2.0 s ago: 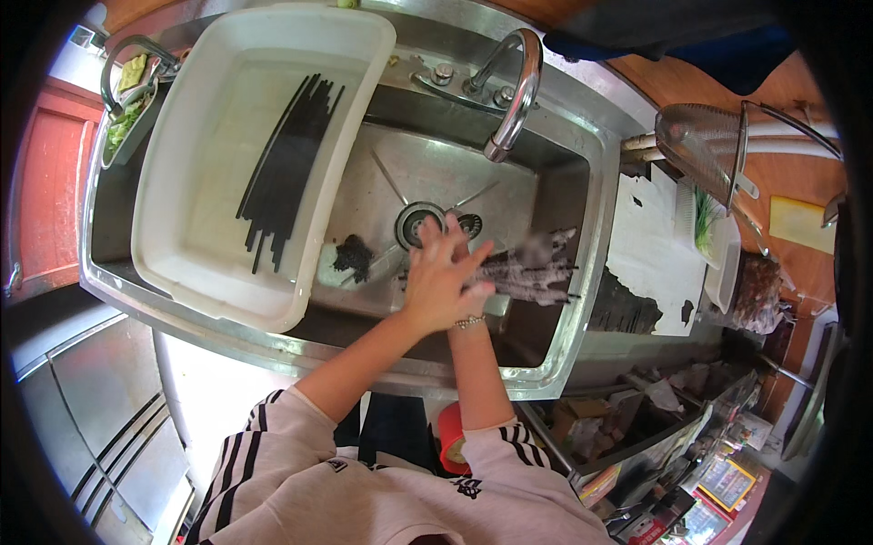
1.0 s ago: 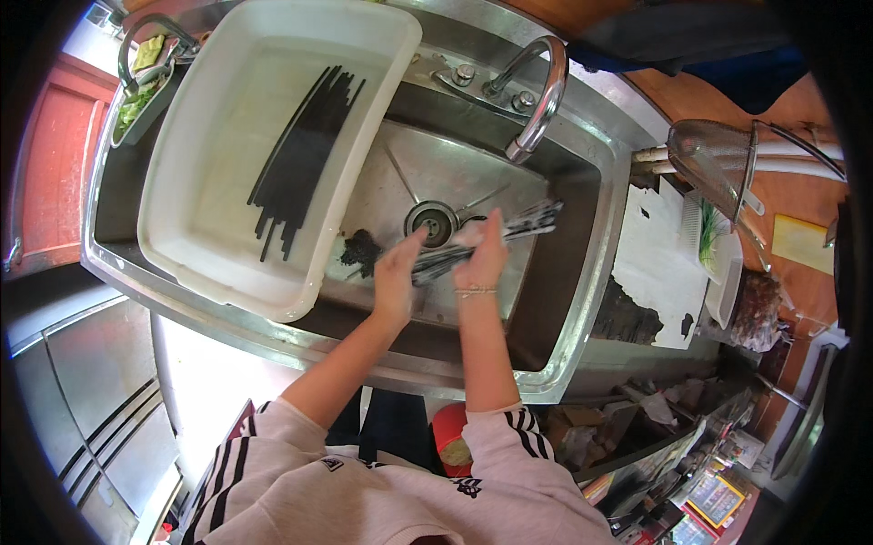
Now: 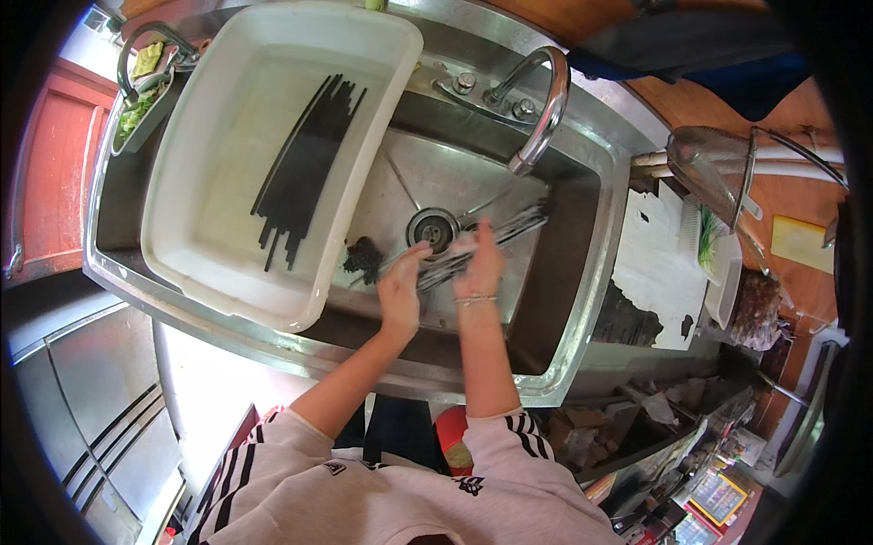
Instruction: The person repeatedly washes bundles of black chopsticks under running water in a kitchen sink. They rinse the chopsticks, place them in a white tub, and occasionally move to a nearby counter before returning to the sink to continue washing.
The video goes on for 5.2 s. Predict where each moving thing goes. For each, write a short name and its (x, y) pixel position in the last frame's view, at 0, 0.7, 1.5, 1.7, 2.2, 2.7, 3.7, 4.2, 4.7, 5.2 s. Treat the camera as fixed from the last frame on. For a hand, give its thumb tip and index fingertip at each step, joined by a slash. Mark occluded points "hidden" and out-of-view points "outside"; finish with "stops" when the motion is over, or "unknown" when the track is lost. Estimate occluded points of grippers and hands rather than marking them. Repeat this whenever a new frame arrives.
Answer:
bundle of black chopsticks: (480, 247) (492, 289) (481, 249) (495, 255) (486, 241) (500, 242) (540, 184) (514, 161) (501, 185) (469, 189)
left hand: (421, 262)/(436, 254) (478, 301)/(475, 260) (467, 261)/(452, 219) (473, 260)/(459, 213) (469, 271)/(465, 235) (460, 240)/(459, 220) (466, 151)/(466, 131) (460, 139)/(448, 137) (484, 176)/(465, 157) (466, 189)/(434, 172)
right hand: (475, 221)/(468, 227) (514, 264)/(483, 256) (499, 267)/(468, 239) (510, 261)/(480, 223) (490, 248)/(467, 228) (482, 255)/(448, 235) (516, 177)/(509, 185) (478, 161)/(463, 157) (508, 195)/(469, 176) (502, 201)/(453, 181)

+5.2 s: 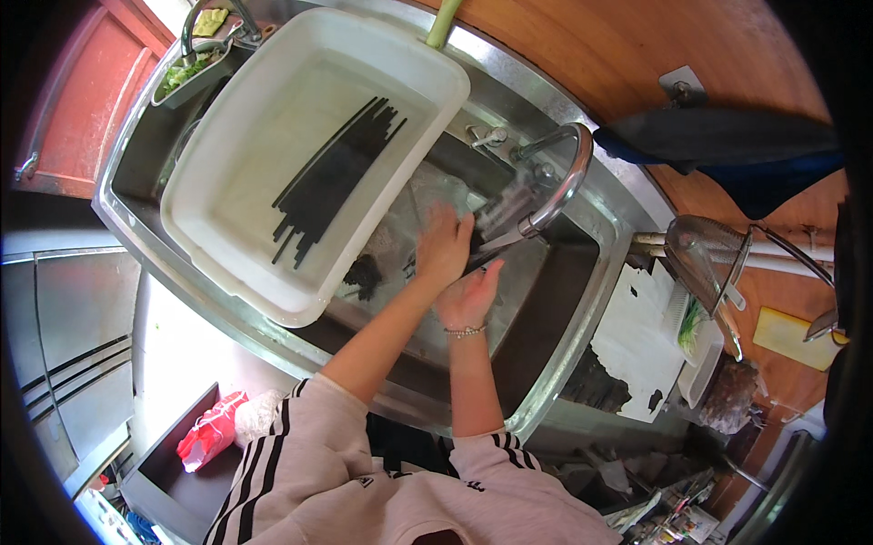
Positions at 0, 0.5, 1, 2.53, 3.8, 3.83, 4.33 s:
bundle of black chopsticks: (477, 234) (485, 227) (443, 274) (450, 246) (466, 229) (465, 237) (467, 239)
left hand: (475, 234)/(449, 211) (477, 237)/(453, 205) (409, 267)/(417, 258) (408, 237)/(426, 237) (458, 213)/(438, 197) (462, 226)/(438, 208) (471, 238)/(455, 218)
right hand: (506, 252)/(465, 223) (490, 246)/(463, 226) (477, 237)/(470, 247) (469, 208)/(465, 230) (478, 225)/(448, 209) (481, 234)/(450, 218) (478, 248)/(460, 226)

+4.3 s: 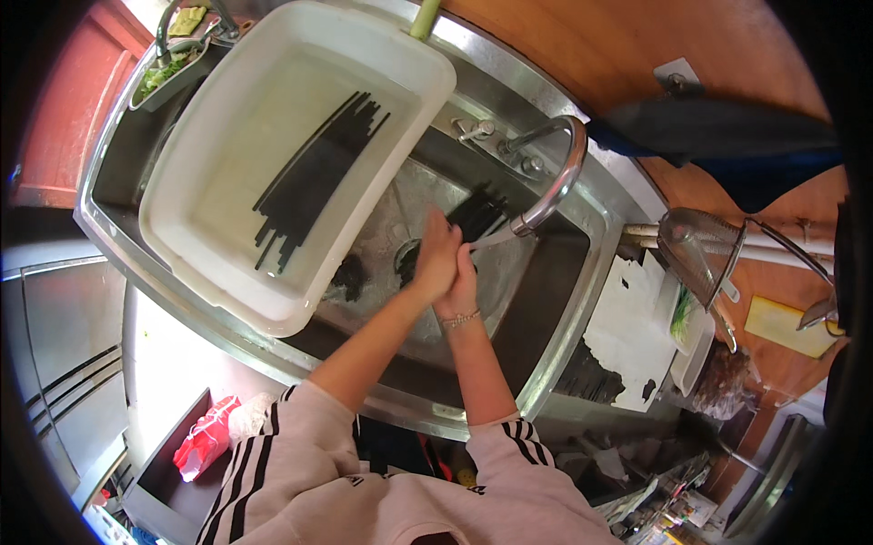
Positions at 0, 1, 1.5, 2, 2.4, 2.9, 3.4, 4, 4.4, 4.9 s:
bundle of black chopsticks: (454, 236) (498, 268) (476, 238) (468, 231) (472, 242) (456, 240) (460, 240) (450, 247) (444, 280) (459, 251)
left hand: (459, 235)/(441, 214) (466, 213)/(470, 212) (412, 237)/(410, 237) (446, 212)/(431, 200) (463, 227)/(448, 214) (454, 239)/(432, 220) (461, 245)/(443, 221) (398, 246)/(416, 246) (429, 273)/(459, 244) (458, 279)/(430, 255)
right hand: (466, 245)/(447, 222) (510, 243)/(505, 250) (500, 216)/(495, 221) (477, 234)/(455, 210) (505, 250)/(461, 221) (482, 243)/(443, 224) (482, 245)/(447, 227) (435, 229)/(433, 238) (440, 282)/(435, 289) (499, 231)/(481, 222)

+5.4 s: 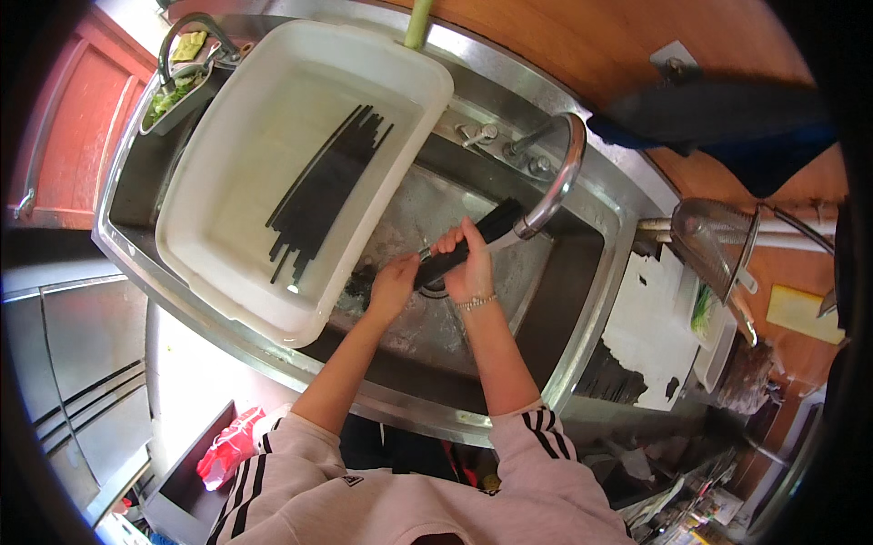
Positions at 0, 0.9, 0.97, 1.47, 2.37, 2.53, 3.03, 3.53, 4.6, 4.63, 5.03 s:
bundle of black chopsticks: (450, 255) (464, 256) (466, 269) (438, 271) (448, 253) (458, 260) (481, 253) (466, 250) (444, 259) (446, 260) (467, 258)
left hand: (415, 256)/(420, 260) (478, 238)/(456, 217) (477, 239)/(456, 215) (467, 253)/(442, 236) (463, 249)/(443, 228) (463, 275)/(455, 249) (423, 241)/(443, 247) (463, 299)/(455, 294) (454, 223)/(433, 214) (461, 224)/(441, 214) (498, 229)/(467, 205)
right hand: (464, 219)/(455, 224) (521, 255)/(480, 229) (513, 257)/(473, 229) (493, 258)/(450, 237) (487, 239)/(457, 225) (480, 226)/(472, 220) (495, 219)/(491, 230) (465, 218)/(468, 225) (493, 242)/(467, 218) (497, 243)/(469, 218) (522, 248)/(485, 219)

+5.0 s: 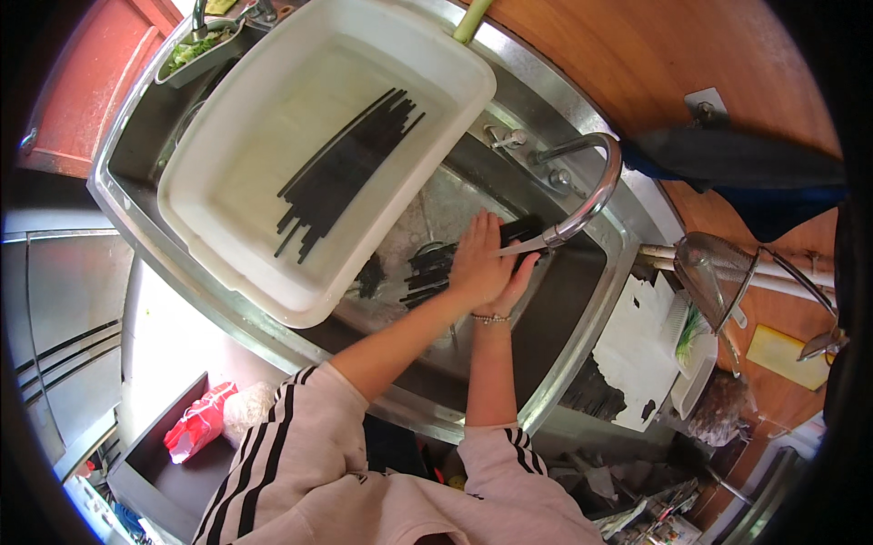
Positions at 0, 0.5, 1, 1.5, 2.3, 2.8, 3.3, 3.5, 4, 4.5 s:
bundle of black chopsticks: (475, 258) (462, 247) (458, 253) (456, 250) (490, 254) (480, 253) (464, 246) (473, 253) stops
left hand: (509, 233)/(481, 206) (491, 225)/(465, 200) (484, 237)/(466, 208) (484, 240)/(470, 213) (404, 223)/(420, 226) (494, 232)/(483, 214) (481, 249)/(460, 217) (485, 248)/(469, 213) (489, 248)/(474, 212) (425, 259)/(436, 255)
right hand: (531, 255)/(498, 222) (507, 239)/(475, 211) (506, 254)/(476, 227) (500, 249)/(473, 225) (533, 231)/(521, 235) (524, 244)/(498, 212) (518, 267)/(474, 229) (516, 269)/(480, 227) (513, 260)/(479, 226) (504, 221)/(498, 221)

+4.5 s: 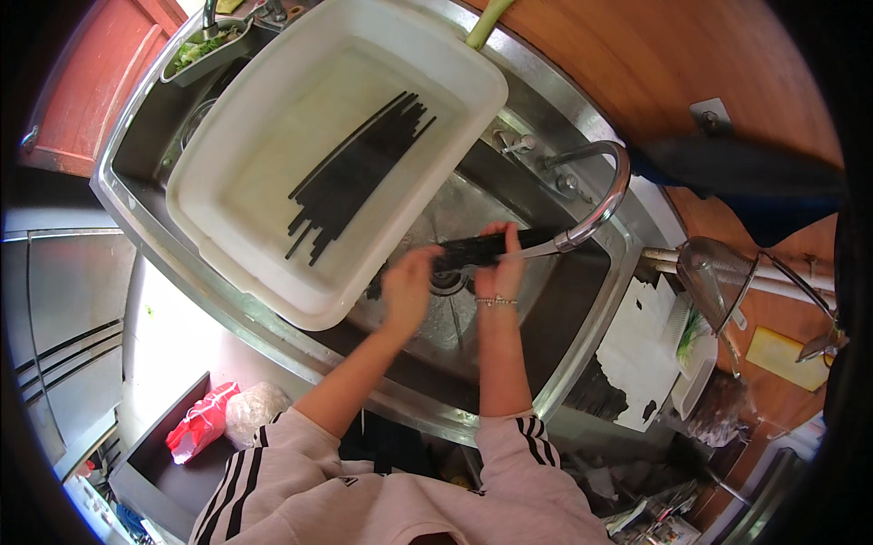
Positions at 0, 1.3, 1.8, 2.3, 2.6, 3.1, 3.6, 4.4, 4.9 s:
bundle of black chopsticks: (484, 249) (477, 258) (477, 281) (469, 270) (479, 259) (483, 261) (485, 252) (483, 260) (458, 276)
left hand: (434, 261)/(445, 257) (480, 249)/(471, 217) (480, 270)/(487, 242) (476, 264)/(485, 241) (487, 252)/(480, 222) (491, 246)/(471, 214) (494, 240)/(474, 210) (503, 255)/(481, 219) (475, 250)/(471, 237)
right hand: (512, 224)/(506, 224) (525, 257)/(490, 223) (495, 269)/(474, 232) (497, 264)/(473, 235) (503, 253)/(481, 225) (521, 254)/(487, 223) (512, 251)/(494, 221) (519, 251)/(491, 222) (506, 257)/(477, 240)

